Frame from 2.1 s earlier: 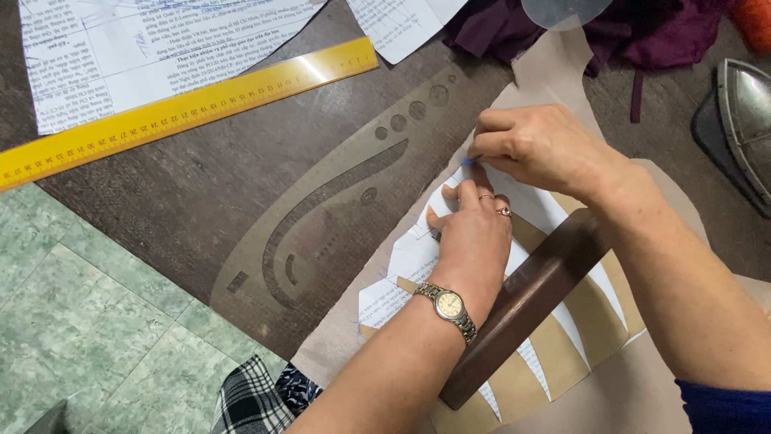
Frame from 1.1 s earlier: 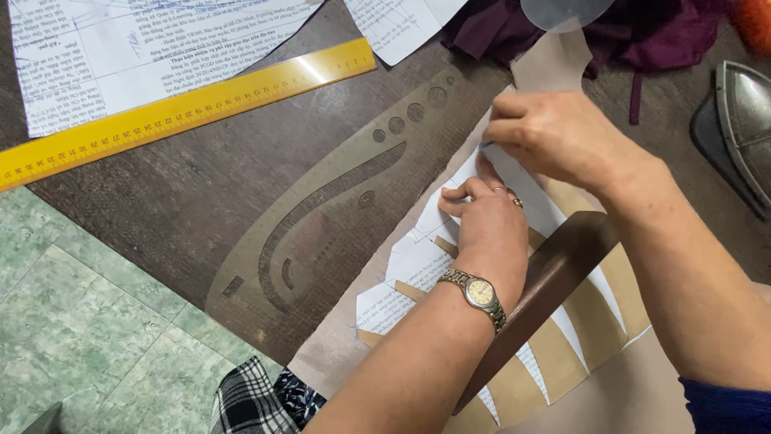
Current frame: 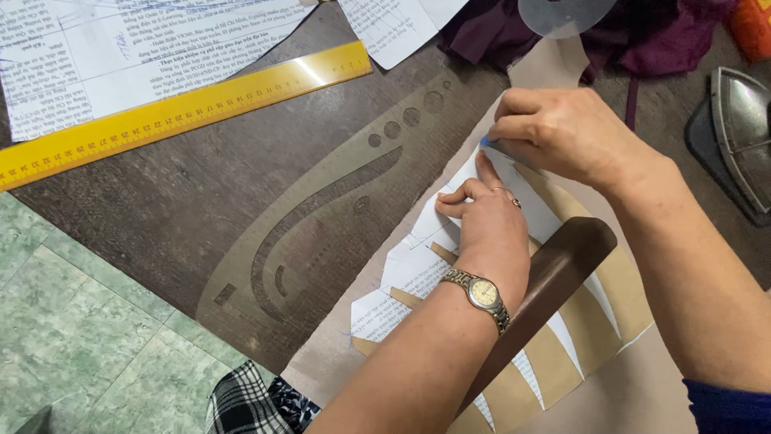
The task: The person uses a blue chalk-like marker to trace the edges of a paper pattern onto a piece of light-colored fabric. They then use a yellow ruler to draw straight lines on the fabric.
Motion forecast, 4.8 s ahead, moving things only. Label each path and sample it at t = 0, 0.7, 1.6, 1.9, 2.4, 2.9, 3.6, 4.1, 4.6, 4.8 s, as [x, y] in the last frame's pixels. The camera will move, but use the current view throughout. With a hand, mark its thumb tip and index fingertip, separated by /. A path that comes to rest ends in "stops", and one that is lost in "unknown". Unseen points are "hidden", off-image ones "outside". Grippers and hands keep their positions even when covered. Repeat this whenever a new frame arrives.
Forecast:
blue tailor's chalk: [487, 141] [493, 128] [489, 136] [488, 137] [486, 139] [473, 133] [521, 144] [474, 175] [461, 176] [459, 177]
left hand: [492, 215]/[496, 184] [490, 218]/[496, 182] [495, 220]/[491, 191] [495, 217]/[491, 189] [494, 223]/[489, 197] [509, 224]/[490, 197] [481, 249]/[481, 225] [479, 255]/[473, 231] [471, 251]/[464, 218] [468, 251]/[464, 219]
right hand: [500, 133]/[496, 138] [513, 119]/[503, 123] [501, 140]/[502, 127] [500, 142]/[499, 132] [499, 146]/[498, 134] [483, 140]/[486, 128] [525, 150]/[533, 141] [482, 178]/[487, 170] [466, 179]/[472, 172] [467, 183]/[472, 177]

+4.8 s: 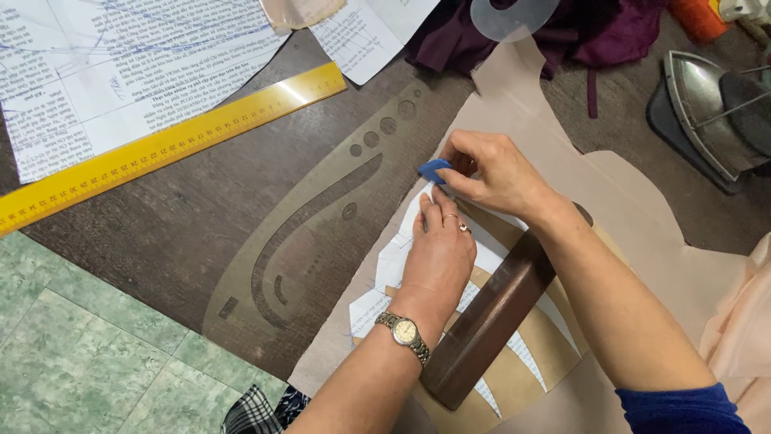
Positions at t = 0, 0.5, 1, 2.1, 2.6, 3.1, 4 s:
blue tailor's chalk: [434, 170] [435, 170] [455, 177] [420, 162] [509, 126] [507, 131] [494, 158]
left hand: [452, 239]/[445, 209] [453, 243]/[447, 218] [454, 243]/[447, 216] [451, 243]/[446, 213] [453, 245]/[448, 213] [458, 233]/[463, 197] [458, 227]/[472, 180]
right hand: [441, 175]/[445, 168] [440, 175]/[447, 169] [462, 182]/[467, 175] [427, 166]/[434, 158] [511, 131]/[523, 123] [517, 135]/[520, 124] [503, 159]/[504, 152]

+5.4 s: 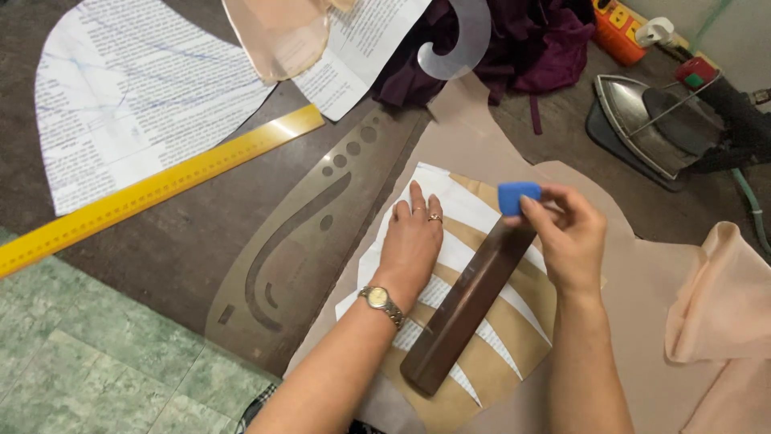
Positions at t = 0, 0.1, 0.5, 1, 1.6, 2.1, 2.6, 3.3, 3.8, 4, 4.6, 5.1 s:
blue tailor's chalk: [518, 198] [530, 223] [537, 276] [506, 291] [530, 308] [518, 305] [514, 314] [513, 317] [512, 319] [514, 322] [484, 292] [515, 251]
left hand: [426, 236]/[430, 201] [432, 260]/[434, 212] outside outside outside outside outside outside outside outside [427, 273]/[427, 244] [433, 220]/[432, 186]
right hand: [526, 202]/[534, 188] [535, 227]/[543, 212] [543, 279]/[549, 275] [512, 294]/[518, 288] [537, 310]/[545, 307] [525, 307]/[532, 306] [522, 318]/[528, 318] [519, 321]/[525, 319] [519, 324]/[523, 321] [521, 327]/[526, 321] [492, 298]/[497, 292] [521, 255]/[523, 251]

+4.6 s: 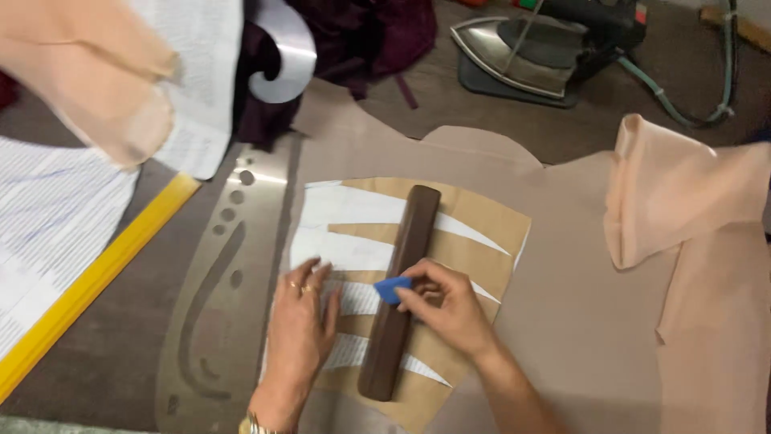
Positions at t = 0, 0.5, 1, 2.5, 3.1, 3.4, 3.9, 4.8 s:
blue tailor's chalk: [392, 289] [411, 240] [349, 156] [368, 223] [369, 223] [367, 225] [371, 222] [592, 256]
left hand: [335, 290]/[327, 262] [344, 233]/[332, 202] [355, 237]/[340, 205] [324, 210]/[321, 206] [340, 229]/[337, 226] [340, 217]/[336, 218] [338, 239]/[343, 202] [491, 281]/[499, 267]
right hand: [399, 293]/[404, 285] [417, 242]/[419, 237] [356, 157]/[355, 145] [377, 226]/[378, 226] [375, 224]/[371, 219] [379, 225]/[370, 219] [385, 228]/[386, 223] [601, 261]/[600, 262]

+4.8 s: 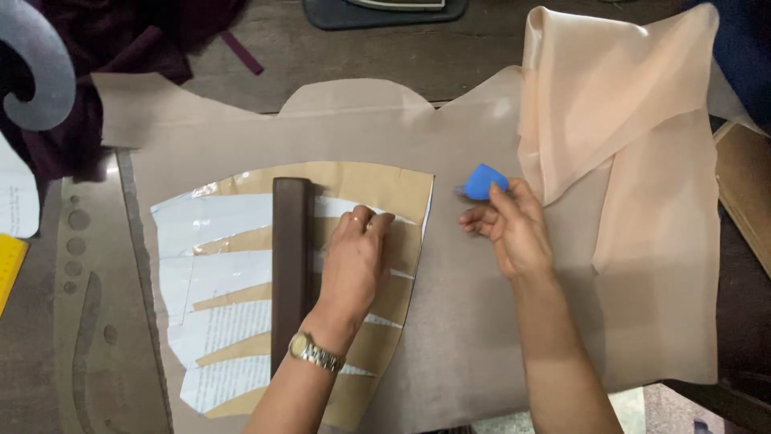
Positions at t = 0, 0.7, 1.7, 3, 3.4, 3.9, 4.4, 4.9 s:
blue tailor's chalk: [484, 182] [456, 162] [439, 213] [399, 421] outside [426, 405] [456, 387] [466, 406]
left hand: [383, 242]/[388, 223] [390, 218]/[385, 204] [395, 217]/[390, 198] outside outside outside outside outside/[188, 430]
right hand: [493, 185]/[495, 185] [465, 161]/[464, 165] [449, 220]/[449, 210] [407, 433]/[419, 421] outside [434, 417]/[447, 409] [466, 398]/[474, 391] [475, 415]/[480, 409]

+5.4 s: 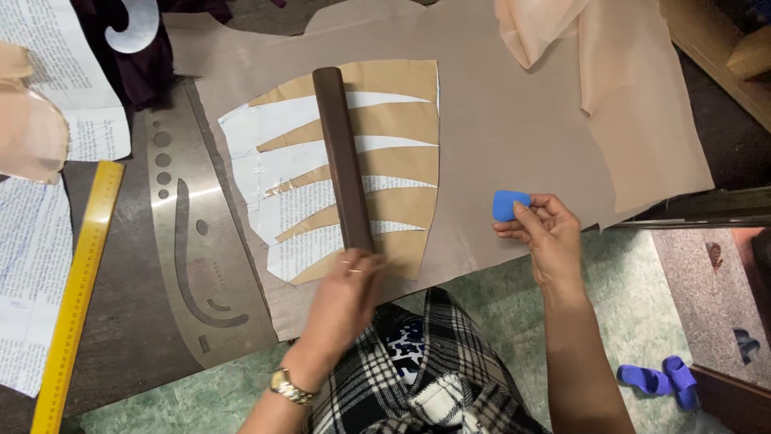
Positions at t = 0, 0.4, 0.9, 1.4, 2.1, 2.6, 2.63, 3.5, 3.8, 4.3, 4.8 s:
blue tailor's chalk: [510, 205] [502, 213] [493, 210] [480, 203] [453, 195] [393, 152] stops
left hand: [381, 277]/[387, 262] [397, 288]/[409, 262] [377, 279]/[382, 268] [314, 315]/[317, 309] [318, 267]/[311, 245] [362, 208]/[324, 162] [362, 208]/[328, 160] [367, 201]/[343, 153] stops
right hand: [518, 205]/[521, 202] [511, 213]/[514, 210] [500, 211]/[504, 206] [488, 202]/[495, 201] [459, 199]/[461, 191] [396, 151]/[400, 150] stops

